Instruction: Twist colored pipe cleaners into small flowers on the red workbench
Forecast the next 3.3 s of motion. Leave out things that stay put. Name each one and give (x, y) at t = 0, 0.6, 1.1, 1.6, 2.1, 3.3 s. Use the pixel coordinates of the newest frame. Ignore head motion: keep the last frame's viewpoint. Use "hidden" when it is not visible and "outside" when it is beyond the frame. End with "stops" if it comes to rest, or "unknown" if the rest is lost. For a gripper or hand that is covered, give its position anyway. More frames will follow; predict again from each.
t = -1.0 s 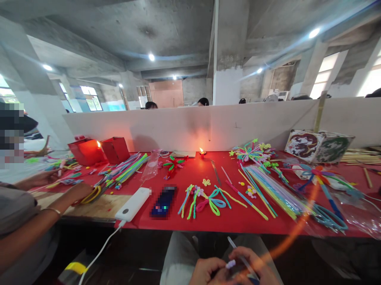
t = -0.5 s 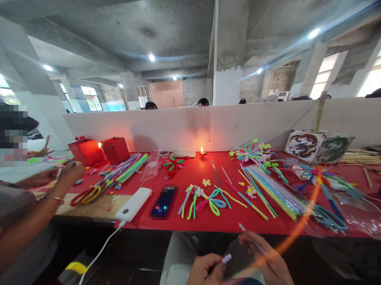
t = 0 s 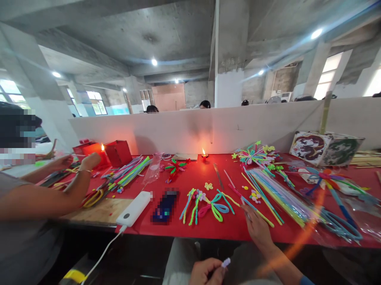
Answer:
lavender pipe cleaner with coiled tip: (219, 248) (212, 224) (209, 226) (208, 226) (207, 224) (207, 223)
thin translucent stick: (246, 212) (243, 204) stops

